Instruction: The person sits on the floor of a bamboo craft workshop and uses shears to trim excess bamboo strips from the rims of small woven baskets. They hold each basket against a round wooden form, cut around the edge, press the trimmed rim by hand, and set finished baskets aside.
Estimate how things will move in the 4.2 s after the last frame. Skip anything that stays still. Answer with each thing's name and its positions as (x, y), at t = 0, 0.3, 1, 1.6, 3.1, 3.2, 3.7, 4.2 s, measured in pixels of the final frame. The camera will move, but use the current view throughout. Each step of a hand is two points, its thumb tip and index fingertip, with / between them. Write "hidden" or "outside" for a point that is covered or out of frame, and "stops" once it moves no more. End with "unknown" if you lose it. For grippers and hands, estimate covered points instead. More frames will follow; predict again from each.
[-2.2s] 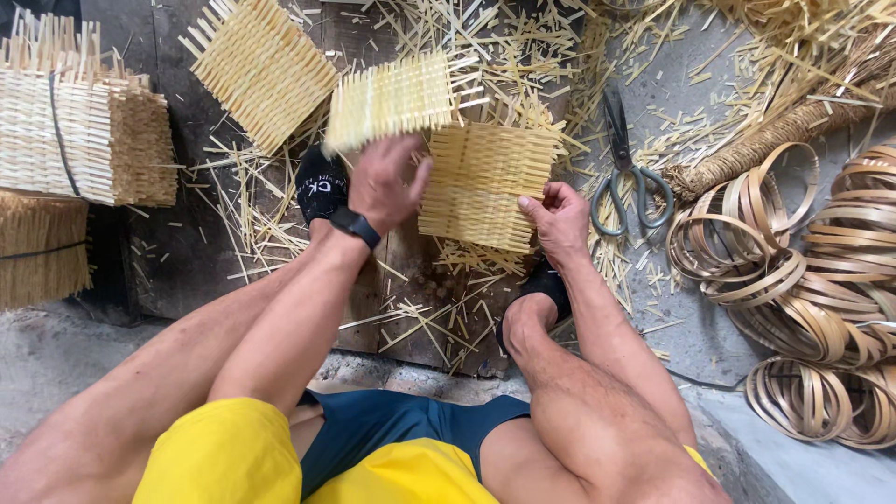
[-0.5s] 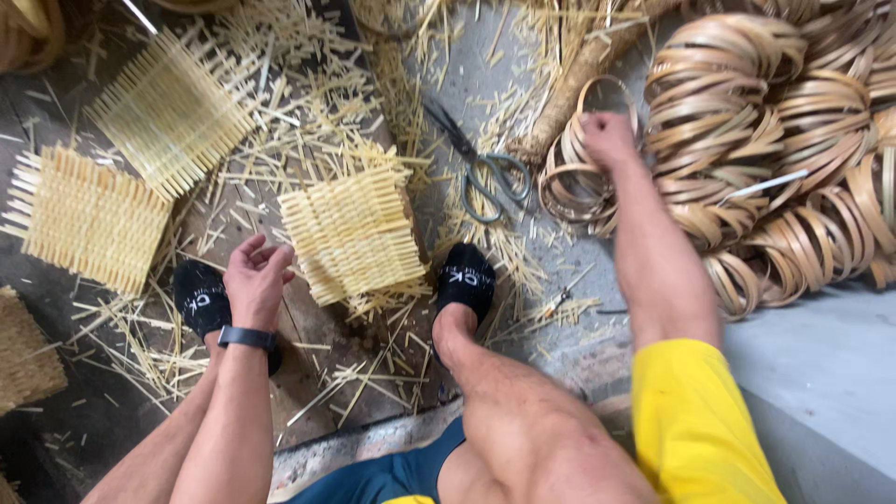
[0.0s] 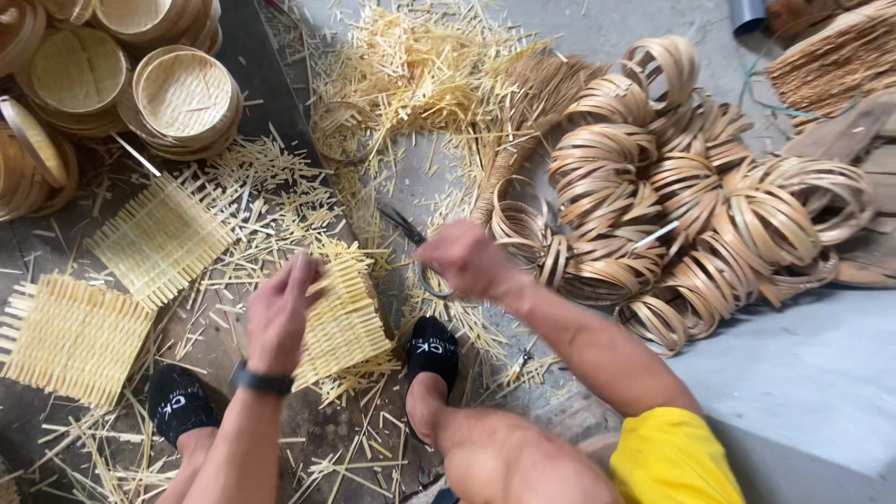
thin bamboo rim hoop: (445, 266) (376, 305) (353, 354) (322, 286) (351, 301) (349, 299) (350, 296) (357, 298)
left hand: (294, 266)/(307, 267) (311, 258)/(319, 271) (233, 263)/(272, 317) (243, 247)/(253, 264) (307, 314)/(309, 309) (304, 313)/(305, 307) (307, 303)/(304, 297) (317, 306)/(311, 301)
right hand: (438, 250)/(426, 259) (360, 281)/(357, 257) (285, 303)/(300, 304) (358, 209)/(339, 248) (381, 277)/(381, 274) (379, 275)/(380, 274) (381, 272)/(383, 270) (386, 276)/(390, 270)

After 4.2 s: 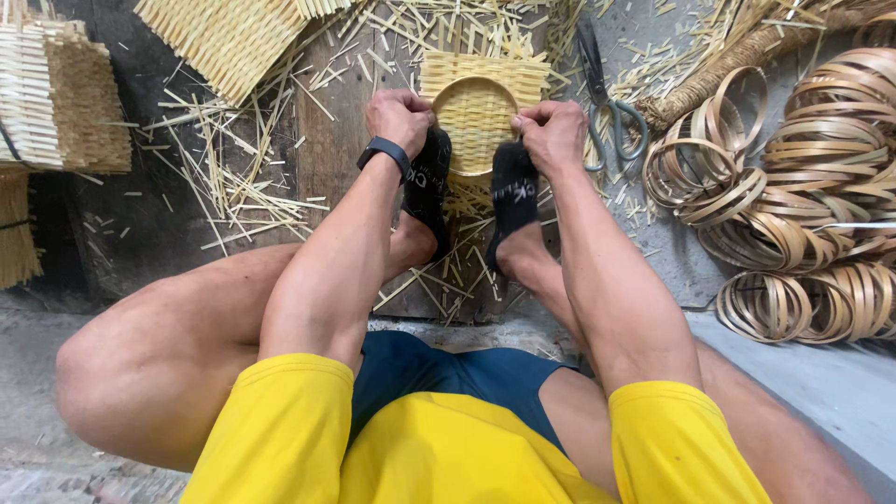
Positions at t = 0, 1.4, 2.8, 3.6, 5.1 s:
yellow woven bamboo basket mat: (479, 119) (482, 122) (493, 98) (488, 113) (486, 118)
large metal shears: (603, 102) (603, 102) (584, 135) (569, 177) (547, 147)
left hand: (431, 113)/(427, 104) (485, 93)/(478, 92) (481, 163)/(489, 119) (477, 172)/(476, 115) (455, 158)/(467, 107)
right hand: (517, 118)/(523, 112) (506, 117)/(510, 128) (567, 174)/(584, 174) (548, 192)/(568, 200) (573, 166)/(580, 157)

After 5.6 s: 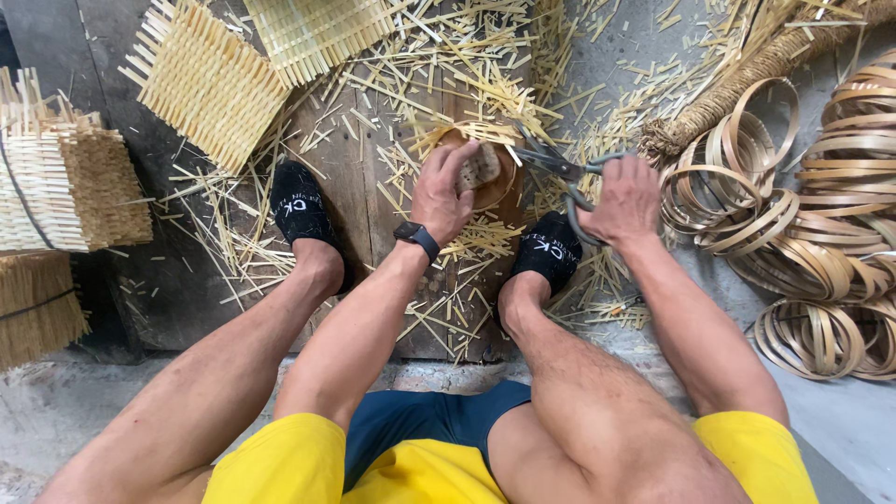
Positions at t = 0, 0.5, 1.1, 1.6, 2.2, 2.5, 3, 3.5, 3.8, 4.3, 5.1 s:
yellow woven bamboo basket mat: (475, 164) (477, 168) (475, 168) (470, 170) (466, 166) (468, 168) (463, 162) (463, 165) (465, 167) (461, 170) (450, 193)
thin bamboo rim hoop: (472, 168) (476, 171) (474, 171) (468, 174) (464, 169) (466, 169) (462, 164) (462, 166) (465, 167) (461, 170) (450, 193)
large metal shears: (574, 172) (559, 161) (572, 158) (552, 164) (532, 159) (549, 158) (539, 152) (536, 154) (539, 150) (565, 135) (610, 124)
round wooden form with handle: (475, 168) (479, 171) (475, 172) (471, 177) (466, 169) (469, 172) (462, 167) (463, 169) (466, 171) (464, 173) (444, 198)
left hand: (464, 192)/(475, 144) (462, 192)/(482, 149) (454, 194)/(482, 149) (471, 205)/(487, 160) (485, 202)/(493, 163) (466, 204)/(494, 181) (475, 197)/(473, 140) (459, 202)/(485, 152) (456, 198)/(491, 166) (456, 208)/(487, 179) (439, 150)/(438, 145)
right hand: (570, 197)/(607, 176) (573, 179)/(592, 166) (579, 185)/(613, 161) (561, 191)/(592, 166) (560, 170)/(579, 165) (570, 171)/(589, 161) (560, 175)/(585, 161) (568, 171)/(584, 163) (561, 175)/(588, 158) (585, 162)/(608, 162) (471, 170)/(476, 166)

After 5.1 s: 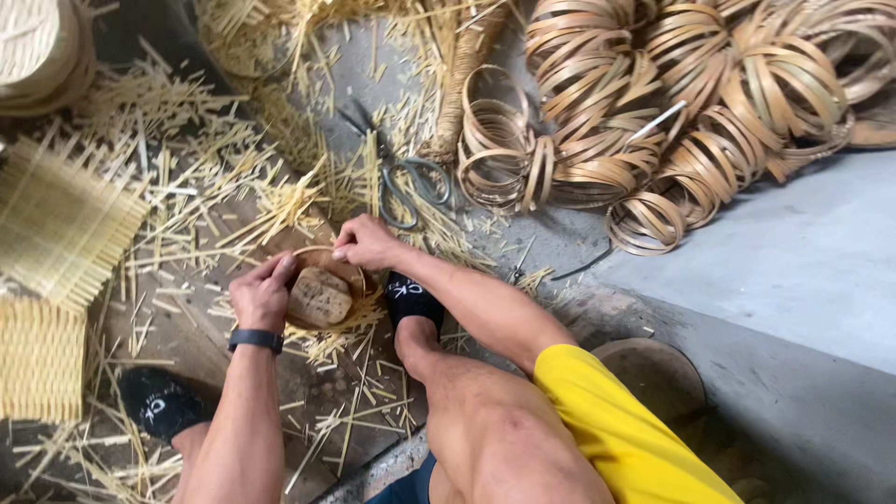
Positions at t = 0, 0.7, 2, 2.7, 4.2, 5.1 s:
pale square woven bamboo mat: (59, 221) (59, 221) (59, 221) (59, 221) (49, 251) (275, 279)
yellow woven bamboo basket mat: (325, 286) (327, 268) (288, 273) hidden hidden hidden
thin bamboo rim hoop: (325, 286) (327, 268) (288, 273) hidden hidden hidden
round wooden form with handle: (322, 293) (324, 266) (362, 252) (340, 254) (323, 256) hidden
left hand: (290, 258)/(288, 253) (319, 296)/(323, 293) (234, 235)/(255, 251) (320, 251)/(323, 249) (181, 286)/(171, 277) (287, 290)/(279, 285)
right hand: (329, 256)/(332, 249) (351, 256)/(359, 259) (379, 244)/(369, 240) (366, 234)/(348, 241) (391, 231)/(381, 241) (348, 249)/(351, 231)

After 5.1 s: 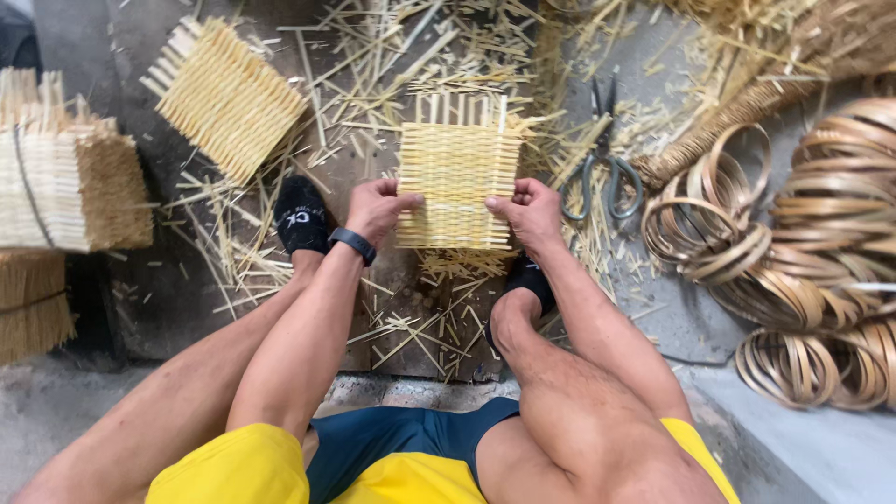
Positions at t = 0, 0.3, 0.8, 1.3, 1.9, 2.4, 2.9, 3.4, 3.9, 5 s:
thin bamboo rim hoop: hidden hidden (708, 251) (662, 232) (605, 252) (528, 265) (480, 123) (493, 185) (475, 164) (460, 168)
left hand: (418, 199)/(412, 190) (400, 199)/(387, 183) (374, 150)/(348, 129) (617, 220)/(640, 176) (556, 165)/(566, 174) (465, 98)/(468, 185) (395, 71)/(410, 102) (456, 107)/(432, 133) (427, 123)/(424, 131) (417, 172)/(412, 160)
right hand: (490, 201)/(500, 188) (527, 194)/(542, 186) (710, 255)/(709, 258) (705, 215)/(702, 212) (620, 196)/(621, 177) (489, 193)/(500, 188) (590, 90)/(537, 111) (554, 121)/(539, 171) (530, 155)/(534, 146) (503, 158)/(507, 153)

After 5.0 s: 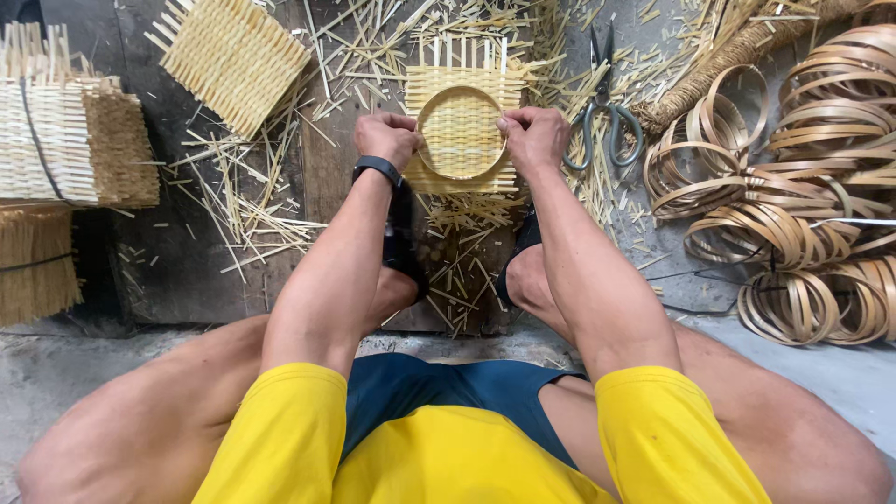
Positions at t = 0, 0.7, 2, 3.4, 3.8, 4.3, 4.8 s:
pale square woven bamboo mat: (462, 127) (462, 127) (483, 119) (481, 124) (475, 139) (488, 75) (490, 101)
thin bamboo rim hoop: (461, 133) (473, 140) (460, 150) (477, 124) (455, 141) (460, 134) (468, 146)
large metal shears: (602, 102) (602, 102) (602, 102) (602, 102) (599, 102) (596, 127) (563, 178)
round wooden form with handle: hidden hidden hidden (507, 129) (453, 139) (461, 136) (469, 146)
left hand: (418, 139)/(412, 127) (431, 134)/(427, 128) (464, 106)/(466, 98) (467, 101)/(465, 78) (460, 183)/(468, 174) (470, 157)/(461, 109) (485, 165)/(466, 115)
right hand: (503, 121)/(506, 116) (511, 130)/(515, 121) (447, 172)/(445, 189) (620, 68)/(642, 55) (587, 160)/(604, 148) (580, 179)/(590, 165) (545, 204)/(574, 187)

